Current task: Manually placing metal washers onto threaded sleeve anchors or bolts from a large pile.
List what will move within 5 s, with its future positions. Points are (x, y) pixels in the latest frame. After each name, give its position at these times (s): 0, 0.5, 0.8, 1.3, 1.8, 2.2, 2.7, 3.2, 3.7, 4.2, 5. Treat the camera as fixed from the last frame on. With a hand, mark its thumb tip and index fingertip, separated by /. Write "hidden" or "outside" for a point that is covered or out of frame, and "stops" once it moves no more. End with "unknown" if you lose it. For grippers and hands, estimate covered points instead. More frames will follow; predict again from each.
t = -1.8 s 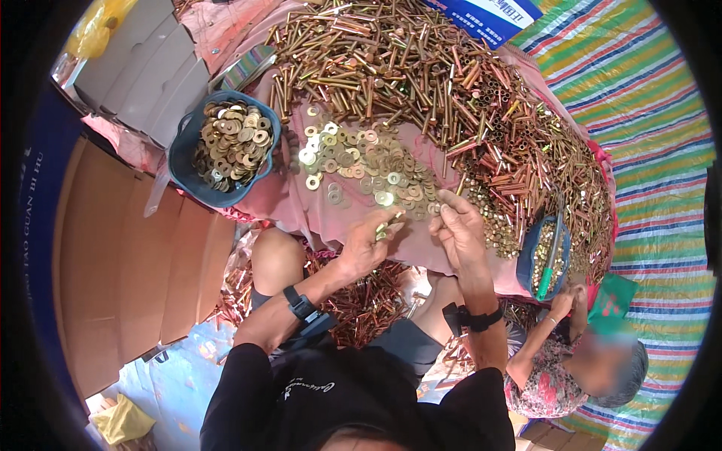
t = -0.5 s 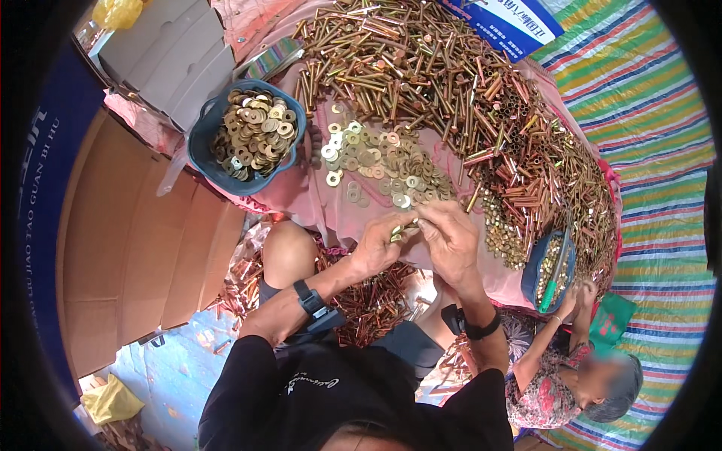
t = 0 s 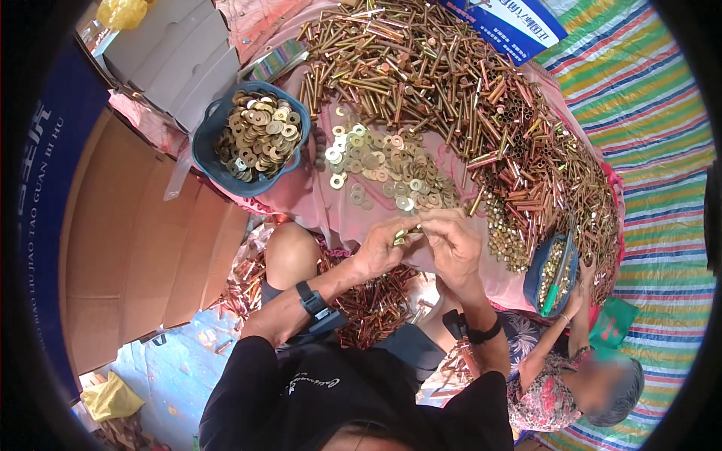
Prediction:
handful of brass-coloured sleeve anchors: (407, 235) (406, 238) (411, 248) (413, 262) (413, 241) (411, 244) (414, 247) (407, 246) (406, 248) (401, 246) (398, 245)
left hand: (402, 242)/(420, 220) (400, 244)/(421, 225) (406, 246)/(427, 230) (404, 265)/(432, 243) (401, 249)/(426, 227) (405, 245)/(426, 229) (403, 251)/(423, 234) (406, 247)/(419, 236) (399, 248)/(417, 236) stops
right hand: (426, 230)/(428, 220) (423, 228)/(424, 219) (434, 209)/(435, 202) (399, 222)/(396, 210) (433, 238)/(429, 223) (430, 241)/(430, 232) (417, 248)/(426, 238) (417, 249)/(430, 244) (420, 245)/(429, 239) (410, 251)/(420, 248) (414, 245)/(423, 238)

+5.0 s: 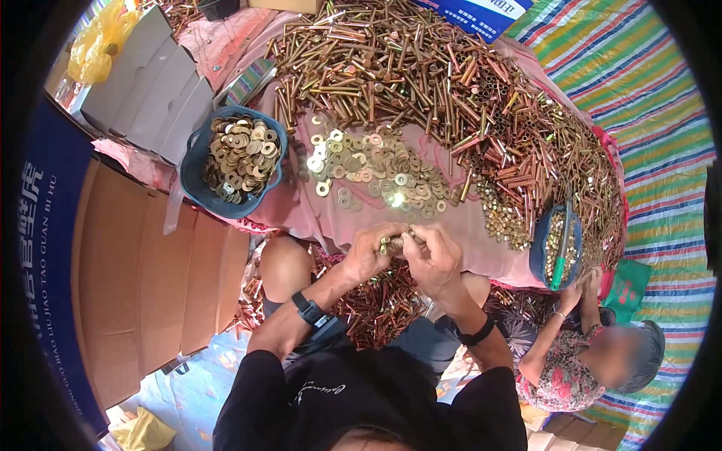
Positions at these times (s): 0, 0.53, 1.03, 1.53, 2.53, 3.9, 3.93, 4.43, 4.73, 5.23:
handful of brass-coloured sleeve anchors: (393, 241) (390, 242) (391, 244) (376, 220) (398, 229) (401, 227) (400, 226) (384, 236) (385, 235) (390, 232)
left hand: (393, 243)/(406, 229) (393, 243)/(403, 229) (390, 243)/(402, 229) (402, 221)/(402, 217) (402, 228)/(411, 217) (405, 230)/(412, 212) (404, 230)/(411, 211) (399, 227)/(405, 220) stops
right hand: (406, 239)/(415, 231) (399, 244)/(411, 229) (396, 245)/(412, 233) (429, 241)/(428, 237) (421, 213)/(421, 207) (427, 211)/(443, 179) (427, 211)/(443, 180) (459, 184)/(460, 180) (461, 170)/(466, 176) (442, 190)/(445, 181)

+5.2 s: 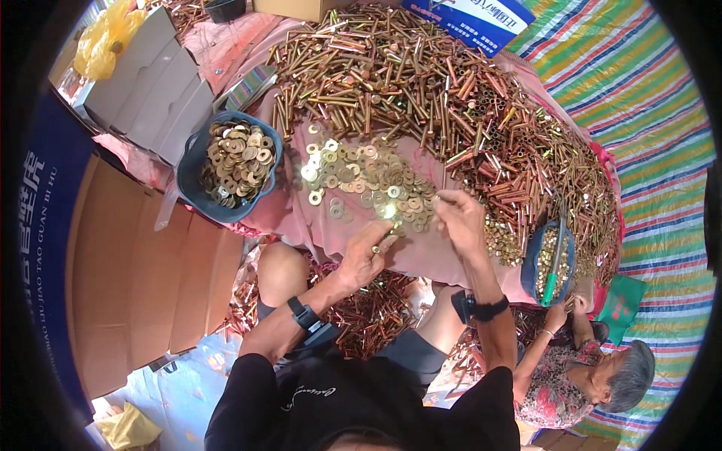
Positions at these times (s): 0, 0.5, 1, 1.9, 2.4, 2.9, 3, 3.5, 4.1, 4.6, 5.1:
handful of brass-coloured sleeve anchors: (381, 244) (386, 240) (385, 241) (380, 248) (381, 252) (372, 226) (378, 223) (388, 228) (381, 230) (380, 225) (389, 225)
copper-coloured anchor bolt: hidden hidden hidden hidden hidden hidden hidden hidden (446, 178) (439, 189) (407, 212)
left hand: (392, 237)/(396, 226) (383, 246)/(399, 226) (387, 244)/(400, 223) (383, 252)/(396, 231) (385, 253)/(395, 233) (388, 222)/(393, 213) (391, 220)/(395, 211) (401, 223)/(403, 210) (383, 231)/(383, 200) (387, 235)/(388, 216) (391, 234)/(394, 221)
right hand: (435, 203)/(438, 194) (409, 232)/(405, 219) (408, 232)/(405, 221) (392, 243)/(405, 230) (392, 247)/(404, 233) (426, 235)/(428, 232) (437, 219)/(442, 213) (416, 225)/(410, 231) (440, 188)/(443, 198) (443, 203)/(447, 214) (398, 219)/(399, 217)

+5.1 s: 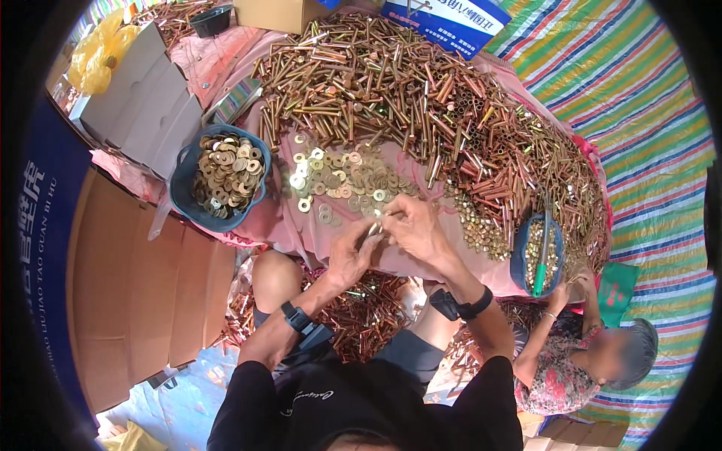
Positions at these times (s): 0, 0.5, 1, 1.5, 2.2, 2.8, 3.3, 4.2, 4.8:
brass-coloured bolt: hidden hidden (428, 171) (390, 227) (399, 217) (399, 213) (394, 210) hidden hidden
brass-coloured bolt: hidden hidden hidden hidden hidden hidden hidden (433, 185) (417, 224)
left hand: (377, 237)/(379, 224) (380, 237)/(382, 225) (383, 236)/(386, 221) (373, 231)/(373, 225) (376, 239)/(384, 225) (382, 237)/(385, 226) (376, 231)/(375, 208) (385, 235)/(389, 216) (384, 236)/(390, 211)
right hand: (383, 221)/(384, 220) (427, 161)/(435, 159) (425, 173)/(428, 177) (393, 235)/(397, 222) (393, 218)/(392, 222) (424, 186)/(398, 180) (394, 207)/(388, 195) (428, 188)/(438, 189) (438, 216)/(437, 212)

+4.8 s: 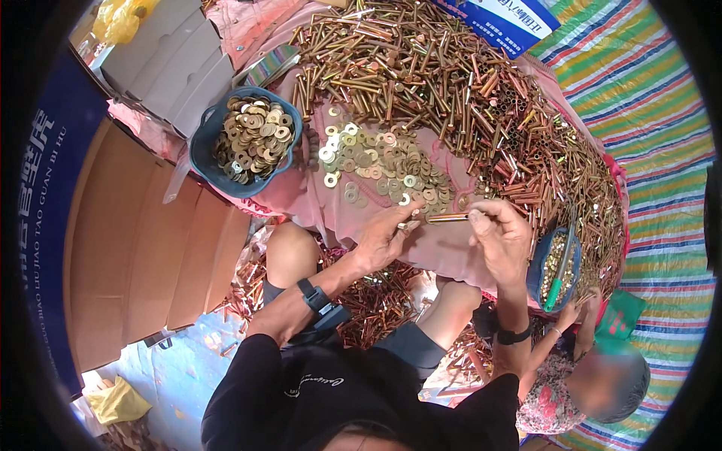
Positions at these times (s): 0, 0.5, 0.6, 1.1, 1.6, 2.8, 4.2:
handful of brass-coloured sleeve anchors: (406, 222) (408, 221) (413, 221) (395, 220) (404, 224) (413, 224) (387, 216)
brass-coloured bolt: (449, 218) (418, 226) hidden hidden hidden hidden hidden
left hand: (411, 224)/(421, 199) (406, 226)/(421, 203) (405, 228)/(420, 205) (411, 222)/(416, 206) (414, 226)/(423, 208) (403, 229)/(420, 214) (400, 224)/(399, 190)
right hand: (473, 213)/(471, 208) (414, 227)/(422, 214) (408, 227)/(415, 210) (483, 209)/(486, 204) (477, 198)/(480, 196) (421, 225)/(428, 212) (489, 231)/(494, 228)

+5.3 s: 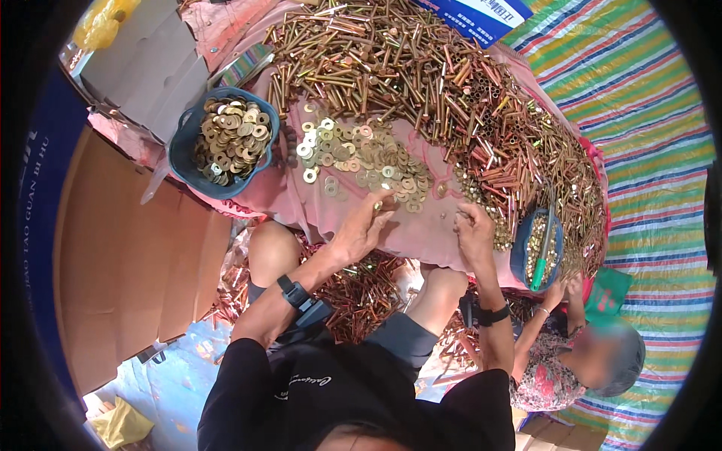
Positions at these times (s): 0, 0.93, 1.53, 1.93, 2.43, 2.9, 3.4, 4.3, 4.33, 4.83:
handful of brass-coloured sleeve anchors: (379, 206) (387, 208) (390, 212) (381, 216) (370, 216) (375, 213) (376, 219) (406, 211) (406, 211) (355, 289)
left hand: (389, 214)/(391, 191) (390, 217)/(394, 196) (393, 222)/(399, 209) (388, 225)/(395, 209) (374, 226)/(385, 212) (381, 220)/(393, 209) (380, 221)/(386, 214) (402, 225)/(401, 216) (402, 225)/(400, 215) (347, 303)/(352, 291)
right hand: (457, 217)/(458, 207) (397, 204)/(390, 196) (384, 215)/(395, 208) (377, 220)/(384, 204) (368, 228)/(374, 212) (374, 218)/(382, 208) (371, 229)/(378, 211) (400, 220)/(405, 214) (403, 218)/(408, 213) (371, 287)/(377, 290)

